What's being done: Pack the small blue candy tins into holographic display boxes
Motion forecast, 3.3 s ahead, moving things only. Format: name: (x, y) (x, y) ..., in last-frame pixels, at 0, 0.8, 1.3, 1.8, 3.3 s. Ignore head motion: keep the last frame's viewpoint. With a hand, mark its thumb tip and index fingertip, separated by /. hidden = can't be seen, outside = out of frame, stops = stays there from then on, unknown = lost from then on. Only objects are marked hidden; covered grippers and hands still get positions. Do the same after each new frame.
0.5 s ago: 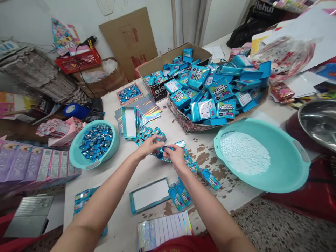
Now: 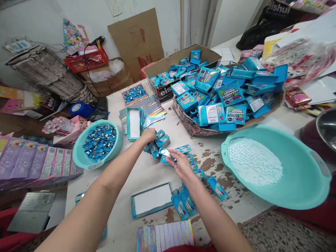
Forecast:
holographic display tray: (134, 123) (134, 123) (131, 123) (132, 125) (127, 127)
blue candy tin: (166, 154) (170, 164) (161, 159) (162, 157) (151, 156)
left hand: (156, 139)/(155, 137) (164, 147)/(161, 143) (142, 140)/(141, 138) (144, 136)/(144, 134) (145, 147)/(142, 141)
right hand: (169, 152)/(170, 150) (175, 161)/(177, 157) (155, 155)/(157, 156) (158, 159)/(160, 155) (156, 144)/(150, 150)

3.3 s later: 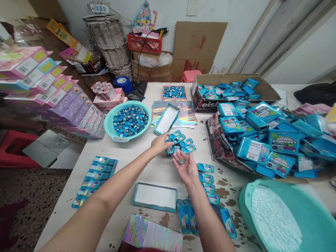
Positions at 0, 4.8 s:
bunch of three blue candy tins: (188, 216) (158, 190)
left hand: (175, 146)/(172, 138) (156, 207)/(154, 168)

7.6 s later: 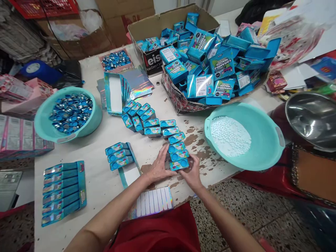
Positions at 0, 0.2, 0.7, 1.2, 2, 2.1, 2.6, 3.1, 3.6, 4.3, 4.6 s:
holographic display tray: (115, 94) (115, 94) (115, 94) (115, 94) (115, 94) (115, 94) (115, 94) (115, 94) (110, 87) (131, 137) (170, 161)
blue candy tin: (179, 165) (175, 170) (177, 174) (182, 165) (128, 187) (128, 189) (129, 186) (129, 183) (130, 180) stops
pair of blue candy tins: (178, 151) (178, 151) (178, 151) (178, 152) (124, 174) (125, 175) (130, 172) (128, 171) (125, 167) stops
left hand: (178, 174)/(172, 147) (171, 173)/(170, 160) (173, 179)/(177, 169) (181, 174)/(168, 147) (129, 192)/(109, 173) (130, 191)/(110, 174) (137, 180)/(131, 163) (132, 167)/(127, 150) (115, 94)/(118, 98) (130, 158)/(125, 170) (173, 167)/(172, 161)
right hand: (179, 167)/(190, 152) (178, 176)/(181, 168) (184, 177)/(191, 160) (176, 171)/(183, 147) (131, 187)/(132, 166) (135, 182)/(133, 166) (136, 182)/(139, 162) (145, 181)/(140, 164) (121, 111)/(120, 103) (181, 131)/(189, 117) (195, 147)/(195, 131)

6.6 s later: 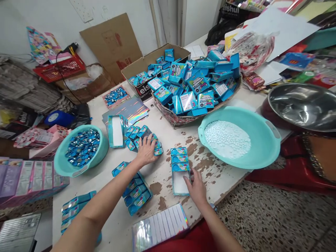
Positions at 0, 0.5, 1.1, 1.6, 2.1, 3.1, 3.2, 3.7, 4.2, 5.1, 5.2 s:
bunch of three blue candy tins: (155, 146) (155, 150) (187, 180) (187, 181) (184, 183) (182, 188) stops
holographic sticker sheet: (160, 227) (160, 227) (160, 227) (160, 227) (160, 227) (166, 244) (165, 243) (166, 237) stops
left hand: (159, 155)/(156, 139) (158, 159)/(153, 134) (187, 193)/(192, 169) (189, 193)/(194, 170) (179, 165)/(169, 154) (158, 233)/(160, 227) (155, 231)/(157, 230) (153, 222)/(154, 229) (153, 221)/(155, 228) (153, 219)/(156, 221) (154, 219)/(157, 221)
right hand: (186, 175)/(189, 167) (188, 177)/(190, 166) (192, 190)/(190, 178) (193, 191)/(191, 176) (186, 175)/(189, 164) (169, 227)/(171, 228) (169, 224)/(171, 228) (161, 229)/(156, 219) (163, 235)/(156, 220) (161, 239)/(159, 227) (160, 236)/(158, 223)

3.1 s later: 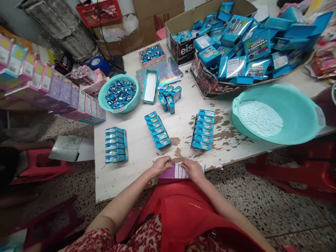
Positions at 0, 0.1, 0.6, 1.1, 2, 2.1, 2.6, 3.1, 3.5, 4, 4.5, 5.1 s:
small sticker strip: hidden hidden hidden hidden hidden hidden hidden (169, 163) (163, 158) (153, 147) (157, 143) (158, 144)
left hand: (171, 166)/(173, 164) (169, 164)/(169, 164) (168, 159)/(167, 163) (168, 159)/(168, 163) (167, 159)/(169, 161) (168, 159)/(169, 161) (168, 159)/(169, 161) (168, 158)/(169, 161) (164, 155)/(167, 157) (156, 150)/(157, 152) (155, 148)/(154, 147) (162, 161)/(162, 157)
right hand: (180, 165)/(181, 167) (181, 163)/(181, 166) (174, 164)/(171, 158) (174, 168)/(170, 159) (173, 169)/(171, 163) (172, 168)/(172, 160) (171, 165)/(172, 162) (172, 161)/(173, 162) (164, 157)/(166, 160) (161, 145)/(163, 147) (162, 142)/(166, 141) (170, 149)/(168, 147)

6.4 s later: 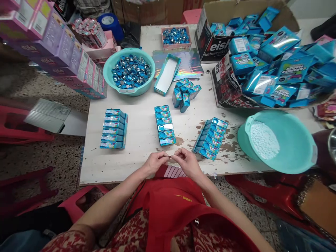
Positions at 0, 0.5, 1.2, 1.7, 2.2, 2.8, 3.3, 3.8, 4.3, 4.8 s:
holographic sticker sheet: (172, 172) (172, 172) (172, 172) (179, 170) (179, 170) (172, 168) (172, 168) (172, 168) (180, 169) (180, 169)
small sticker strip: (169, 156) (161, 134) (165, 134) stops
small sticker strip: hidden hidden hidden (161, 163) (162, 162) (162, 138) (162, 126) stops
left hand: (169, 159)/(169, 161) (158, 135)/(157, 132) (159, 146)/(155, 139) (162, 158)/(162, 161) (161, 157)/(162, 159) (160, 141)/(160, 142) (157, 128)/(157, 125) (161, 136)/(158, 132) (161, 158)/(159, 163) (160, 157)/(158, 162)
right hand: (171, 155)/(174, 158) (167, 133)/(168, 133) (172, 133)/(174, 132) (165, 164)/(164, 160) (164, 166)/(164, 167) (165, 136)/(166, 138) (166, 125)/(167, 127) (171, 123)/(172, 122) (162, 162)/(159, 159) (160, 164)/(160, 165)

